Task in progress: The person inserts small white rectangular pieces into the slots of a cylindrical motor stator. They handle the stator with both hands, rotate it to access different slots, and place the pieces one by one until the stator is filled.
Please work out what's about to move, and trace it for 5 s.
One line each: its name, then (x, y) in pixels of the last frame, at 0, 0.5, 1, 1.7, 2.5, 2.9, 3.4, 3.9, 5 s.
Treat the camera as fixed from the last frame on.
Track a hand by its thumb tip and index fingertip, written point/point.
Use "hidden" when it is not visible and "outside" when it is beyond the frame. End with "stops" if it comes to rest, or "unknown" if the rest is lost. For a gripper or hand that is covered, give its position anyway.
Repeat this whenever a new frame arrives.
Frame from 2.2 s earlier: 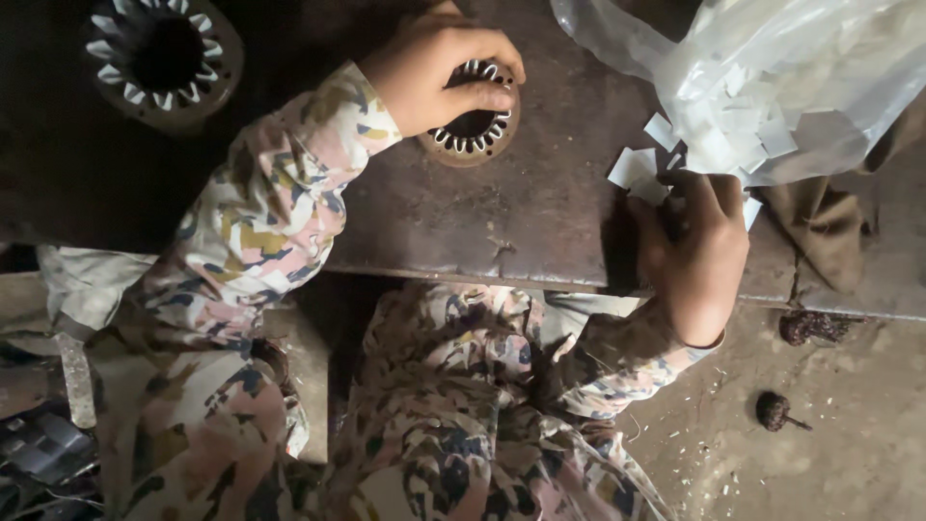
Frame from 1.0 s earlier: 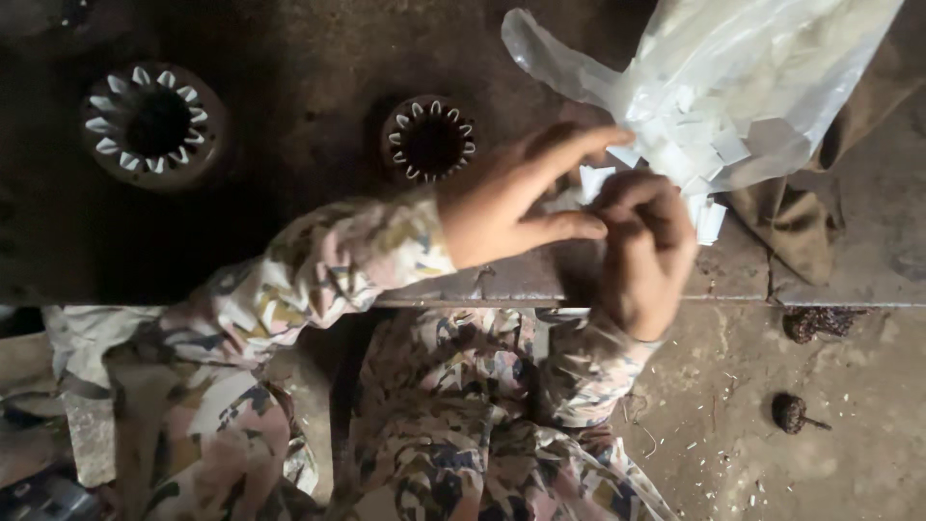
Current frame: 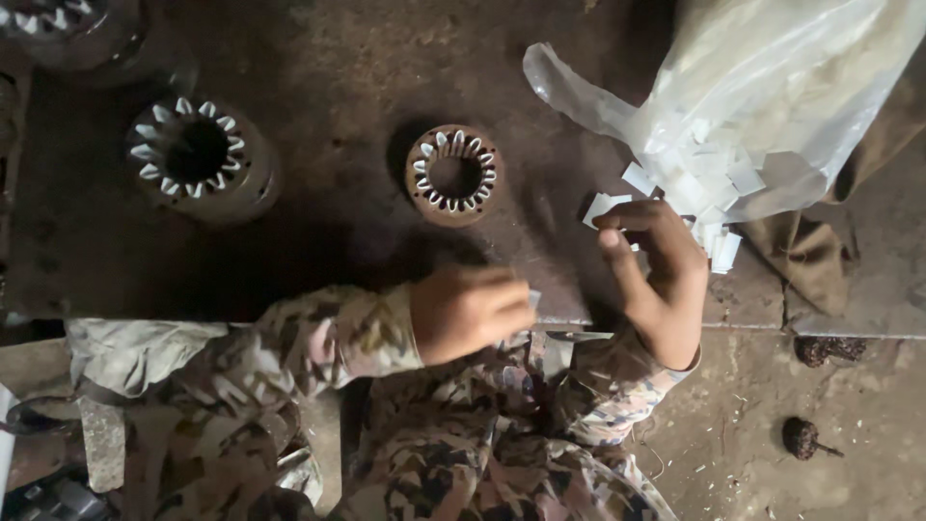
small rusty motor stator: (454, 175) (454, 175) (454, 175) (490, 194) (517, 208) (520, 220) (536, 227) (535, 255) (530, 231)
white insulation piece: (531, 301) (593, 206) (577, 232) (568, 174) (576, 229) (571, 248) hidden hidden (558, 247)
left hand: (522, 326)/(524, 316) (569, 218)/(571, 209) (563, 233)/(547, 222) (550, 190)/(552, 143) (517, 270)/(535, 168) (520, 290)/(542, 191) (528, 297)/(560, 200) (531, 292)/(566, 202) (518, 295)/(556, 195)
right hand: (606, 236)/(610, 228) (607, 222)/(617, 204) (610, 230)/(616, 230) (586, 201)/(584, 169) (587, 248)/(585, 215) (579, 262)/(581, 239) (580, 265)/(567, 254) (562, 268)/(545, 247) (568, 266)/(565, 242)

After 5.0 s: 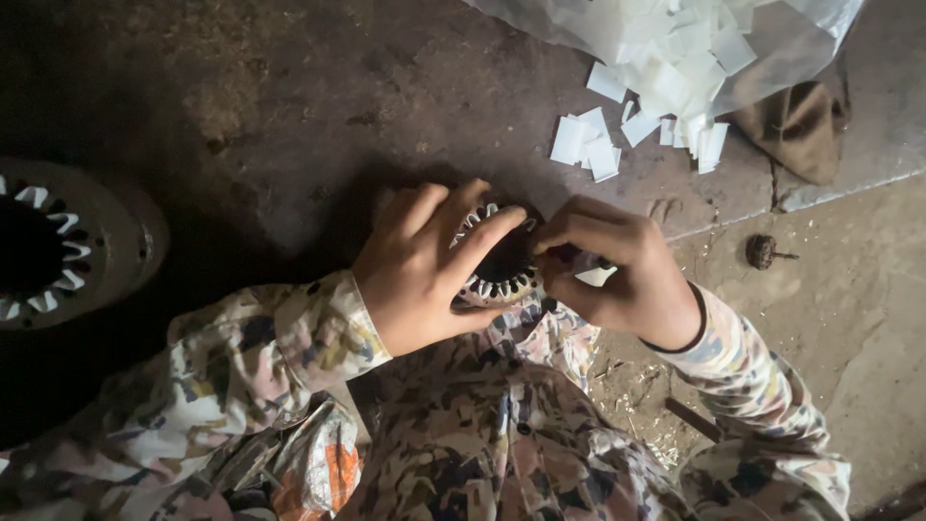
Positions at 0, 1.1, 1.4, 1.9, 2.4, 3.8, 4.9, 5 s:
white insulation piece: hidden (579, 163) (591, 159) (558, 284) (496, 253) (518, 227) hidden hidden
left hand: (501, 314)/(517, 208) (503, 330)/(520, 223) (504, 321)/(531, 230) (525, 353)/(519, 290) (466, 266)/(462, 255) (500, 303)/(493, 214) stops
right hand: (549, 275)/(540, 252) (564, 172)/(559, 133) (584, 171)/(581, 133) (591, 284)/(592, 273) (546, 257)/(538, 251) (534, 243)/(529, 241) (550, 245)/(532, 252) (552, 245)/(526, 251)

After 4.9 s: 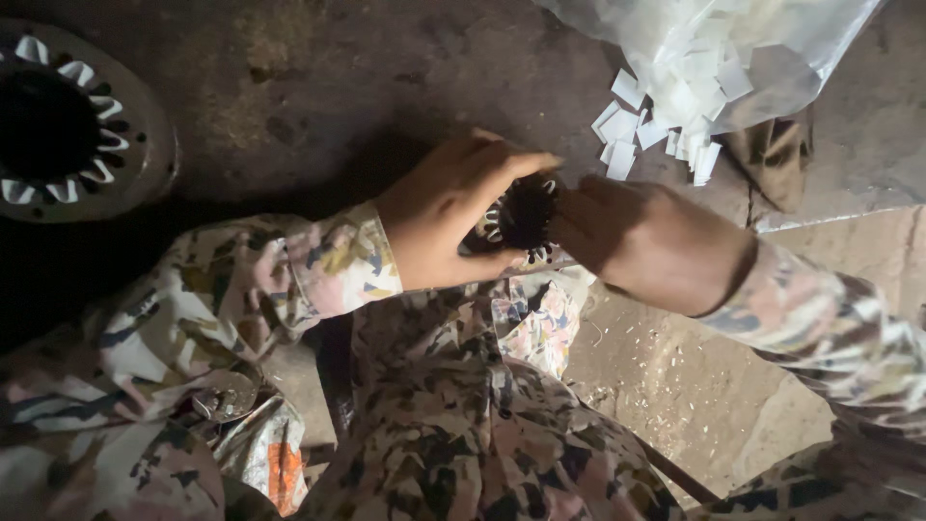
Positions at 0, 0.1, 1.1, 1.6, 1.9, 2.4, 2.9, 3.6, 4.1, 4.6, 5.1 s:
small rusty motor stator: (521, 217) (520, 216) (526, 216) (530, 213) (529, 208) (519, 199) (527, 189) (527, 189) (527, 189) (527, 189) (519, 187)
white insulation piece: hidden hidden hidden hidden hidden (631, 161) (667, 167) (541, 130) (512, 143) (498, 159) (570, 198)
left hand: (519, 259)/(548, 158) (521, 259)/(549, 157) (521, 263)/(557, 161) (525, 288)/(565, 160) (514, 269)/(573, 162) (500, 255)/(560, 145) (521, 225)/(546, 154) (500, 151)/(507, 123) (481, 149)/(461, 154) (485, 184)/(456, 162) (519, 262)/(550, 130)
right hand: (581, 212)/(562, 216) (582, 212)/(556, 215) (589, 225)/(555, 207) (581, 207)/(582, 194) (607, 189)/(608, 166) (619, 181)/(640, 146) (663, 169)/(678, 163) (586, 157)/(589, 135) (551, 154)/(556, 150) (545, 201)/(537, 194) (577, 219)/(572, 202)

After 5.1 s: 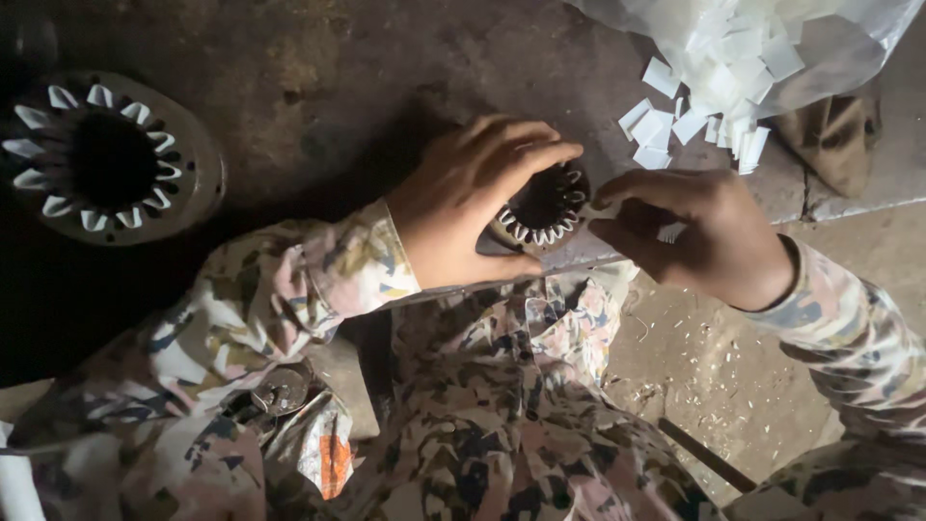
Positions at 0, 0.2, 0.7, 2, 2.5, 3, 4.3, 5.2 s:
small rusty motor stator: (541, 201) (541, 201) (537, 209) (539, 206) (536, 206) (536, 210) (557, 213) (587, 256)
white insulation piece: (596, 210) (585, 209) hidden (579, 199) (582, 201) (572, 218) hidden hidden
left hand: (544, 274)/(572, 144) (537, 264)/(570, 147) (547, 259)/(560, 150) (537, 262)/(565, 146) (538, 261)/(564, 143) (535, 266)/(563, 142) (536, 267)/(587, 196) (555, 298)/(616, 217)
right hand: (604, 231)/(599, 214) (596, 219)/(592, 208) (582, 237)/(588, 222) (615, 213)/(586, 210) (613, 214)/(580, 211) (590, 225)/(585, 216) (595, 224)/(596, 184) (581, 277)/(642, 213)

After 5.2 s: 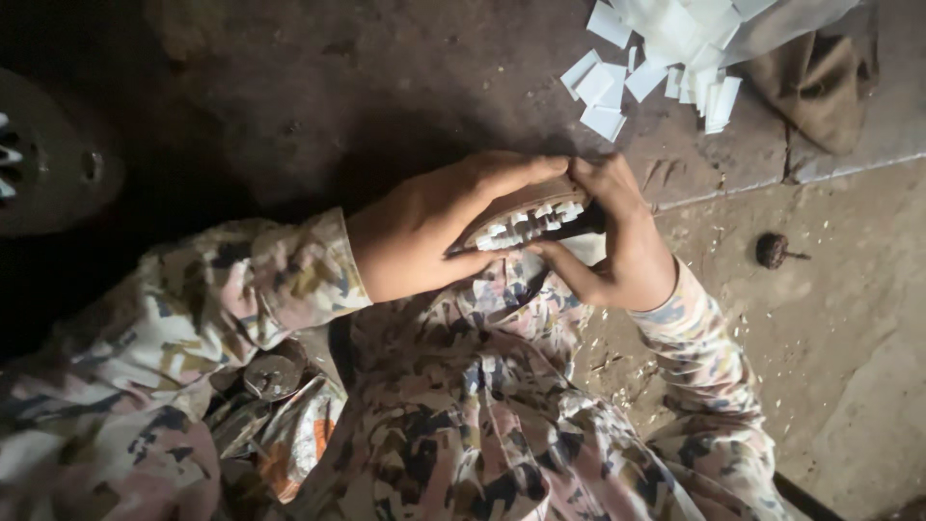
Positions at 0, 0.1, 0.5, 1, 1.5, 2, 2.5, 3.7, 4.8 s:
small rusty motor stator: (530, 214) (522, 208) (539, 175) (532, 179) (536, 185) (535, 173) (537, 174) (488, 192) (486, 189)
white insulation piece: hidden hidden hidden hidden hidden hidden (620, 105) (620, 105) (635, 138)
left hand: (508, 264)/(546, 168) (515, 251)/(550, 165) (509, 230)/(541, 124) (523, 234)/(546, 121) (514, 239)/(529, 137) (510, 216)/(504, 137) (526, 247)/(538, 124) (498, 174)/(486, 128) (491, 170)/(470, 127)
right hand: (539, 241)/(582, 164) (536, 230)/(572, 162) (539, 220)/(601, 134) (534, 224)/(593, 140) (561, 219)/(615, 154) (561, 214)/(613, 144) (564, 213)/(618, 148) (630, 140)/(665, 100) (674, 121)/(693, 114)

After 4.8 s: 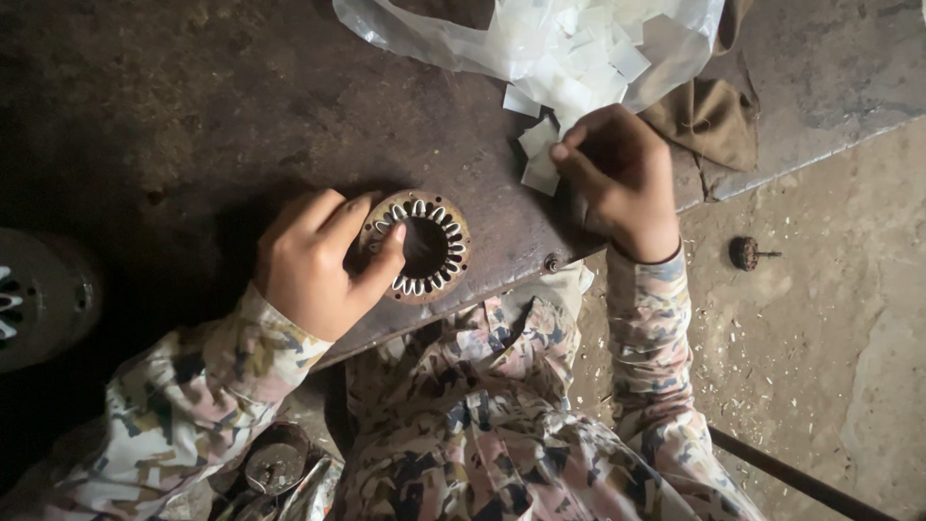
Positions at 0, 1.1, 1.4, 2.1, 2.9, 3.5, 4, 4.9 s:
white insulation piece: (541, 171) (587, 225) (567, 284) (488, 337) (464, 375) (474, 253) (467, 256) (455, 263)
left hand: (397, 234)/(371, 201) (383, 232)/(369, 207) (440, 315)/(430, 284) (458, 357)/(444, 338) (453, 381)/(428, 377) (445, 299)/(347, 230) (453, 284)/(368, 240) (458, 289)/(365, 239)
right hand: (556, 153)/(570, 144) (585, 251)/(576, 236) (554, 283)/(548, 278) (497, 334)/(497, 325) (498, 389)/(471, 367) (464, 264)/(457, 254) (439, 240)/(416, 257) (448, 278)/(439, 270)

